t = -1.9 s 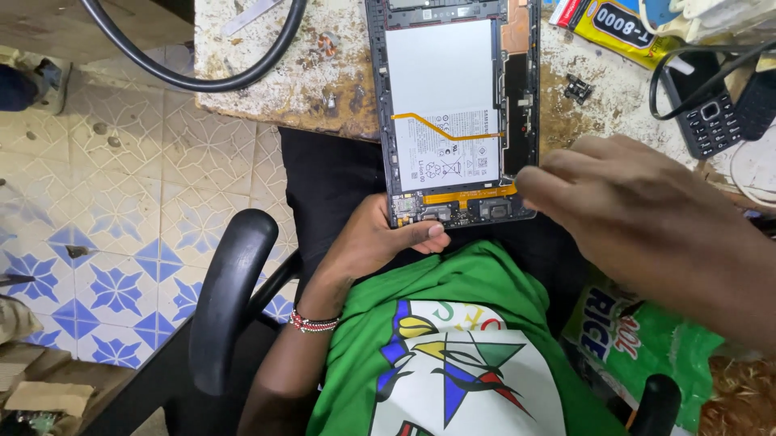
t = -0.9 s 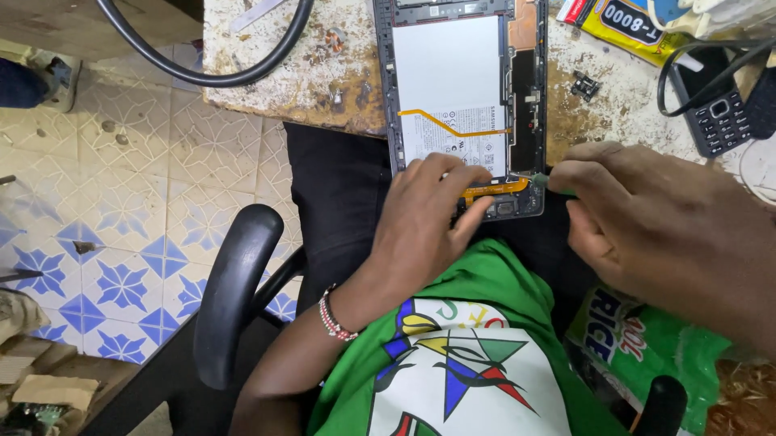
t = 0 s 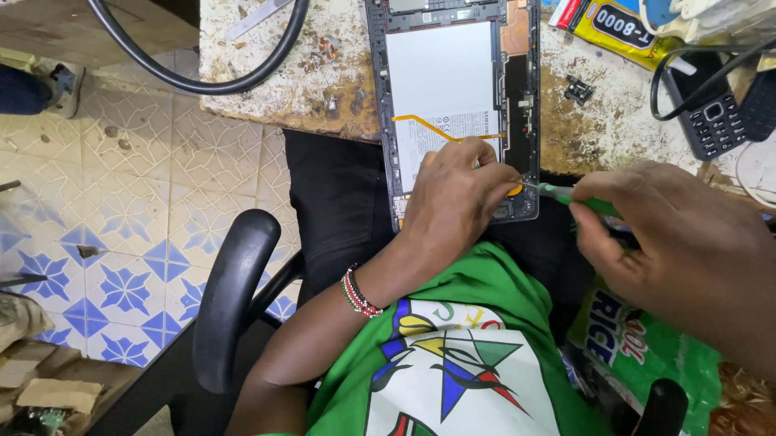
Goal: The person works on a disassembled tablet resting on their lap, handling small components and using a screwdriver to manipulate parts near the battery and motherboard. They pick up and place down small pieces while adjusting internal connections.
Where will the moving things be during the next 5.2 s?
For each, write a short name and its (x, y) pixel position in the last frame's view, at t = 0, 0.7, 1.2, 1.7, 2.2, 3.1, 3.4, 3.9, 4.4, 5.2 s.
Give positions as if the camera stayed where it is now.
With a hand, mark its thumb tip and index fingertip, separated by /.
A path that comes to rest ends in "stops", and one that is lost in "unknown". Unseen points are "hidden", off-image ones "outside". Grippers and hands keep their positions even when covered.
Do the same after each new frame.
green-handled screwdriver: (582, 199) (608, 207) (606, 205) (606, 203) (605, 203) (605, 199) (608, 201) (611, 200) (607, 206) (651, 208)
left hand: (513, 186)/(516, 178) (504, 191)/(508, 178) (511, 189)/(518, 175) (514, 188)/(522, 177) (512, 189)/(520, 174) (513, 185)/(521, 172) (512, 185)/(521, 171) (513, 191)/(522, 172) (518, 191)/(527, 178) (481, 139)/(482, 137)
right hand: (578, 226)/(575, 189) (635, 220)/(624, 203) (634, 216)/(623, 202) (635, 213)/(627, 199) (634, 212)/(622, 196) (633, 210)/(626, 193) (635, 210)/(628, 194) (640, 209)/(632, 194) (633, 218)/(623, 196) (679, 219)/(668, 201)

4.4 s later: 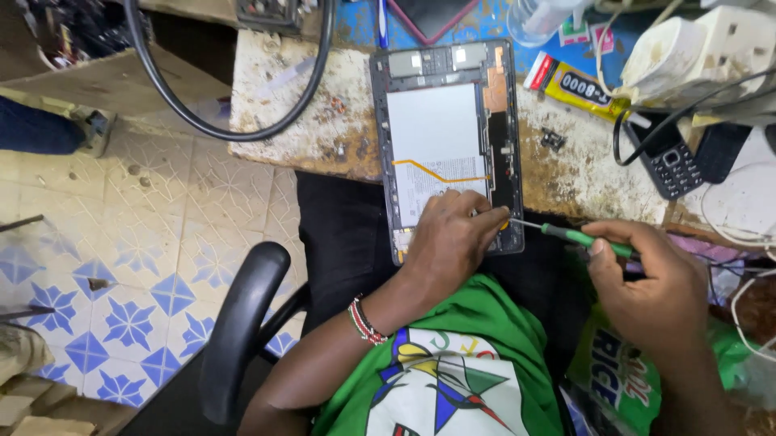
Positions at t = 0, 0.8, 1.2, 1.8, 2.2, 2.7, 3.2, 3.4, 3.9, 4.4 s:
green-handled screwdriver: (575, 237) (611, 239) (623, 218) (572, 173) stops
wide orange flex cable: (503, 225) (503, 225) (503, 225) (503, 225) (503, 225) (469, 224) (467, 224) (467, 224) (470, 225) (463, 228)
left hand: (501, 225)/(508, 213) (464, 179)/(466, 178) (425, 163)/(432, 146) (396, 175)/(407, 153) (446, 205)/(418, 157) (447, 207)/(416, 157) (446, 207)/(417, 157) (446, 207)/(417, 157) (446, 208)/(418, 156) (448, 218)/(425, 173)
right hand: (600, 248)/(591, 229) (639, 249)/(629, 234) (649, 230)/(640, 213) (584, 192)/(597, 181) (523, 229)/(517, 227) (518, 224)/(512, 213) (515, 229)/(510, 217) (520, 234)/(510, 216) (512, 225)/(515, 218) (520, 240)/(521, 237)

